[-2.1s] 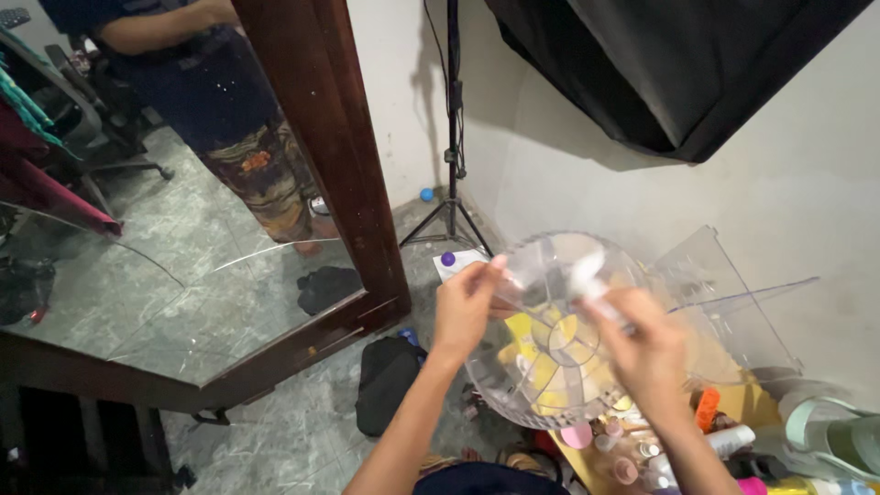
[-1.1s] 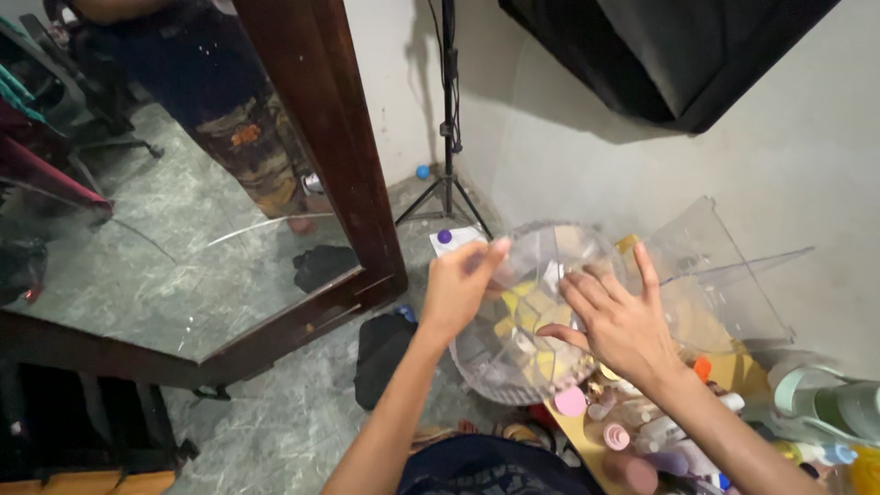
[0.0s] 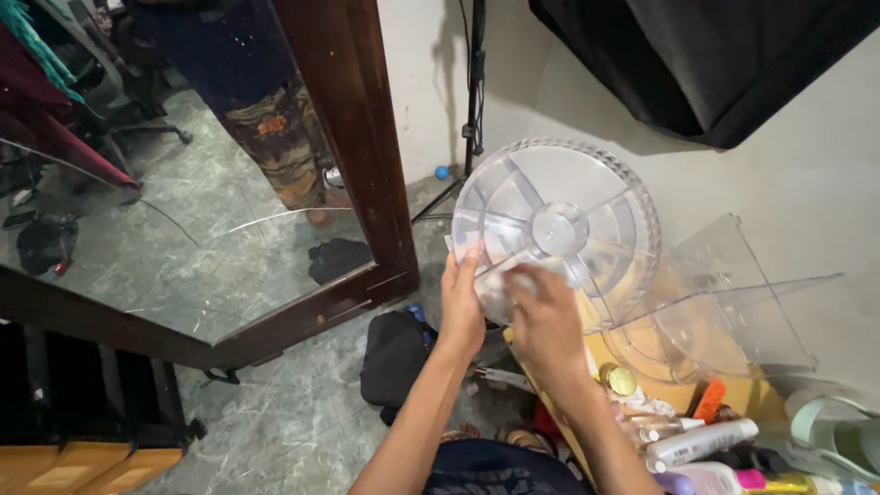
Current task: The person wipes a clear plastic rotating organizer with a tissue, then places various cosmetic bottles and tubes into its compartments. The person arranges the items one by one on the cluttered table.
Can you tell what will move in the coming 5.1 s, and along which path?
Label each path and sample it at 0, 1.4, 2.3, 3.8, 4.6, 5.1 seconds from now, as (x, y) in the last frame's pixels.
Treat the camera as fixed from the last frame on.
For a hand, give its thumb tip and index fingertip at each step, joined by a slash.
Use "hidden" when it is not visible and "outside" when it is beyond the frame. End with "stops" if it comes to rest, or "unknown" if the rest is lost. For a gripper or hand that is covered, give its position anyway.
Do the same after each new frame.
round clear plastic organizer tray: (555, 234) (507, 212) (503, 198) (496, 200) (483, 209) (495, 219)
crumpled white tissue: (509, 281) (514, 254) (510, 240) (458, 265) (517, 253) (516, 279)
left hand: (471, 252)/(482, 242) (450, 257)/(442, 237) (442, 248)/(436, 234) (429, 241)/(426, 230) (395, 228)/(408, 220) (407, 221)/(422, 218)
right hand: (520, 309)/(502, 279) (536, 280)/(524, 246) (535, 277)/(519, 230) (480, 301)/(468, 270) (495, 292)/(511, 250) (517, 310)/(514, 282)

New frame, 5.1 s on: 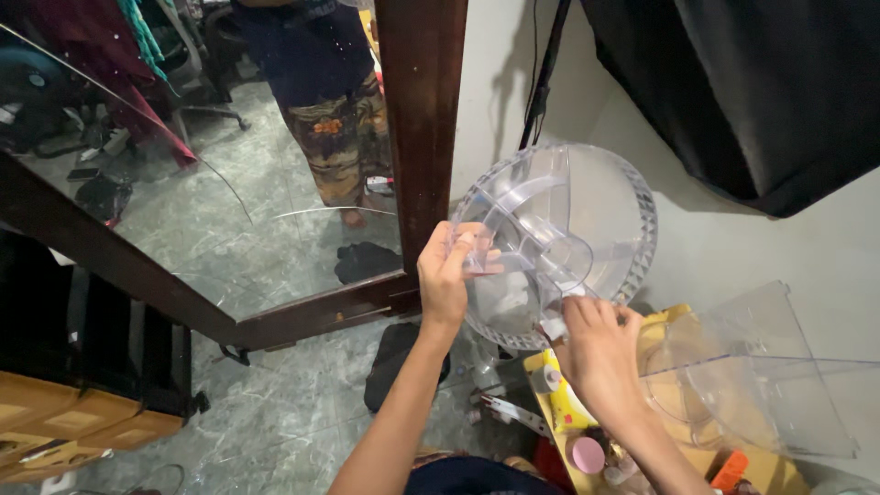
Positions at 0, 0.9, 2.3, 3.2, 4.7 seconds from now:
round clear plastic organizer tray: (553, 246) (564, 271) (525, 242) (526, 278) (490, 260)
crumpled white tissue: (561, 309) (563, 266) (531, 251) (548, 243) (531, 275)
left hand: (466, 233)/(480, 233) (482, 246)/(495, 243) (454, 227)/(464, 227) (448, 257)/(461, 259) (405, 247)/(421, 240)
right hand: (557, 340)/(559, 311) (579, 293)/(565, 269) (556, 304)/(533, 255) (551, 261)/(547, 250) (531, 301)/(533, 280)

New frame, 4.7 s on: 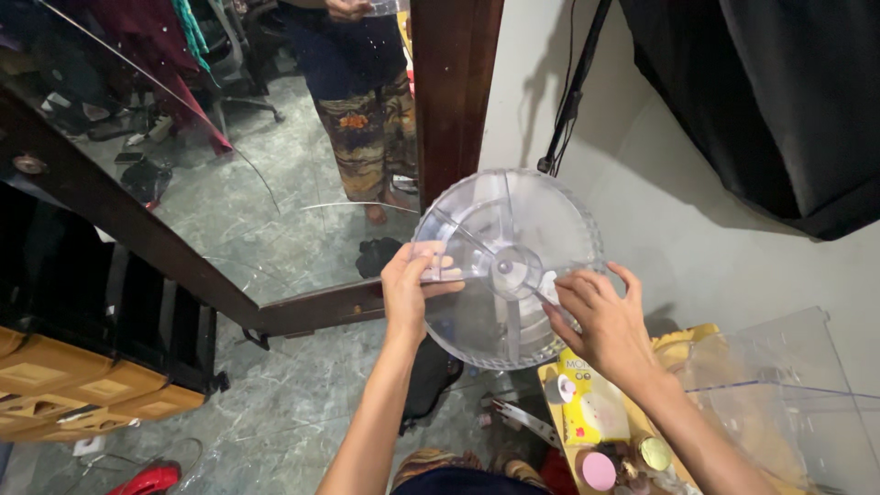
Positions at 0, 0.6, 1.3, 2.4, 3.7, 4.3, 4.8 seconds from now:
round clear plastic organizer tray: (509, 269) (518, 275) (502, 242) (506, 270) (507, 292) (507, 315) (509, 319)
crumpled white tissue: (550, 287) (559, 295) (540, 315) (630, 245) (565, 296) (561, 329) (559, 328)
left hand: (423, 252)/(440, 245) (437, 255)/(450, 249) (416, 243)/(429, 234) (431, 260)/(442, 257) (443, 274)/(449, 272) (455, 292)/(457, 279) (462, 291)/(462, 288)
right hand: (549, 314)/(552, 293) (556, 311)/(564, 297) (563, 325)/(538, 286) (624, 249)/(633, 243) (569, 300)/(559, 304) (560, 331)/(551, 331) (556, 328)/(568, 316)

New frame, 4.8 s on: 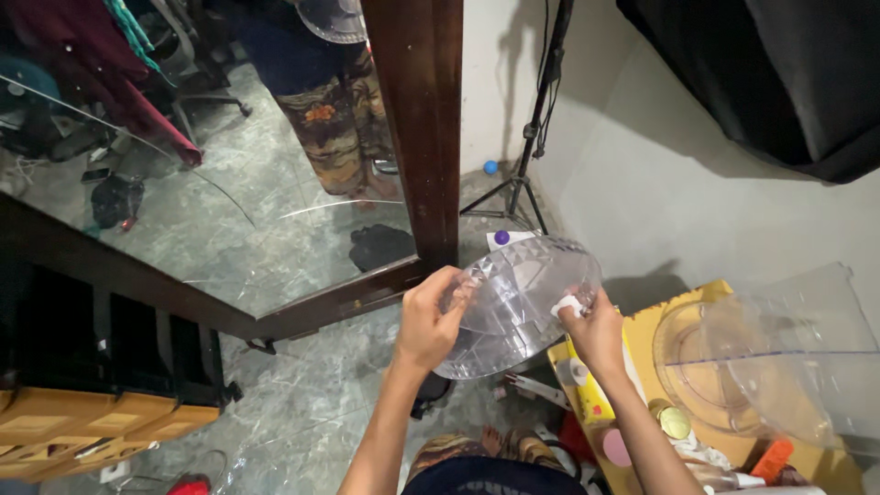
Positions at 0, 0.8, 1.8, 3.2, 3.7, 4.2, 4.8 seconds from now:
round clear plastic organizer tray: (517, 307) (499, 303) (518, 307) (557, 313) (531, 297) (536, 284) (525, 298)
crumpled white tissue: (568, 305) (541, 304) (544, 271) (556, 312) (645, 252) (464, 249) (549, 212)
left hand: (466, 289)/(465, 286) (450, 269)/(455, 269) (444, 277)/(456, 271) (472, 271)/(449, 233) (455, 294)/(458, 262) (474, 292)/(477, 257) (465, 318)/(472, 274)
right hand: (565, 306)/(575, 291) (551, 301)/(580, 264) (550, 286)/(547, 271) (576, 305)/(545, 292) (657, 238)/(639, 233) (455, 304)/(461, 243) (526, 233)/(560, 183)

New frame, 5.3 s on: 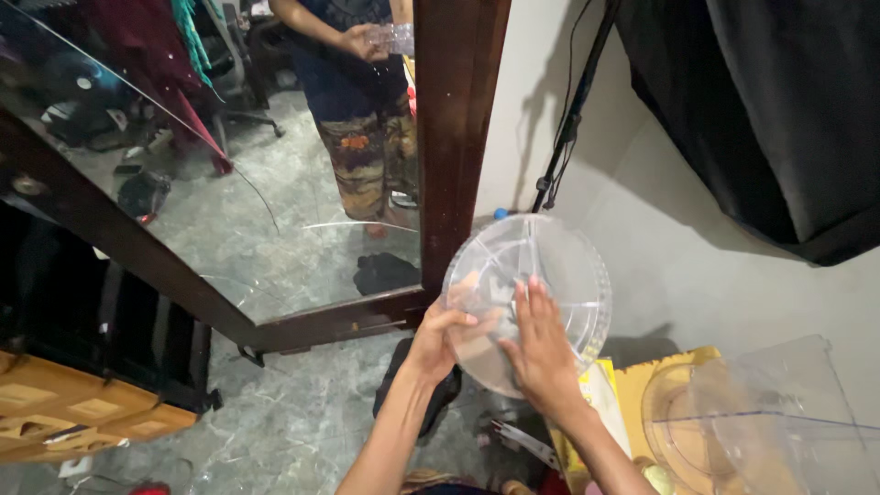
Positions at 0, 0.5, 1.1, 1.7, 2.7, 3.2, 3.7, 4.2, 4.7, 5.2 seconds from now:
round clear plastic organizer tray: (527, 305) (538, 337) (531, 301) (524, 302) (523, 313) (543, 335) (539, 321) (520, 310) (523, 313) (526, 322)
crumpled white tissue: (527, 289) (529, 250) hidden hidden hidden (589, 264) hidden hidden hidden (646, 449)
left hand: (469, 322)/(478, 281) (465, 294)/(495, 290) (455, 274)/(478, 265) (445, 282)/(468, 271) (435, 294)/(464, 282) (461, 305)/(490, 301) (465, 297)/(488, 289) (449, 288)/(467, 280) (455, 284)/(472, 279) (457, 280)/(470, 284)
right hand: (517, 327)/(539, 277) (501, 276)/(528, 221) (456, 399)/(476, 316) (523, 340)/(561, 279) (548, 353)/(593, 297) (544, 296)/(585, 249) (557, 328)/(604, 286) (656, 384)/(650, 365) (618, 379)/(653, 360) (557, 393)/(556, 349)

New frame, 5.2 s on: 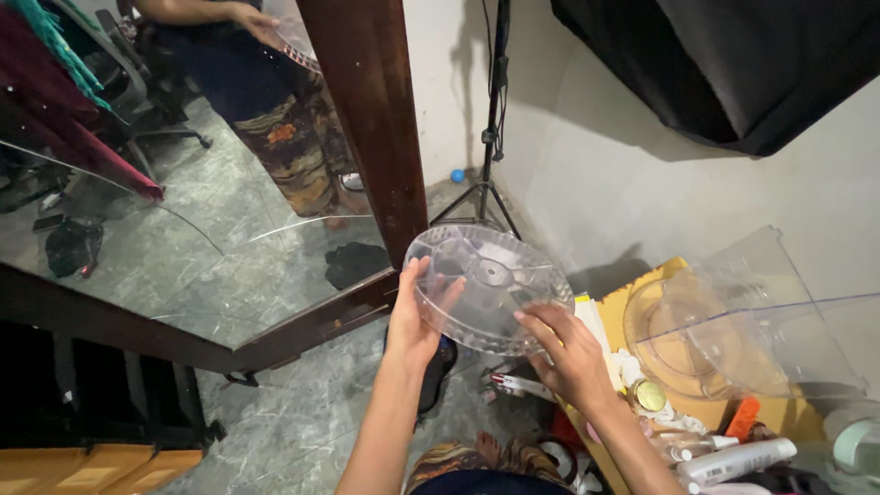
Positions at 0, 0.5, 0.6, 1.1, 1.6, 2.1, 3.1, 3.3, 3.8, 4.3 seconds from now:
round clear plastic organizer tray: (488, 289) (492, 307) (509, 318) (613, 305) (819, 333) (831, 320) stops
left hand: (412, 263)/(428, 262) (428, 274)/(447, 275) (435, 284)/(442, 268) (531, 302)/(518, 272) (708, 277)/(700, 241) (731, 251)/(731, 236) (744, 264)/(737, 236) (751, 271)/(741, 234) (757, 268)/(743, 252) (764, 250)/(739, 241)
right hand: (531, 352)/(520, 312) (558, 316)/(552, 289) (569, 295)/(566, 285) (705, 327)/(723, 307) outside outside outside outside outside outside

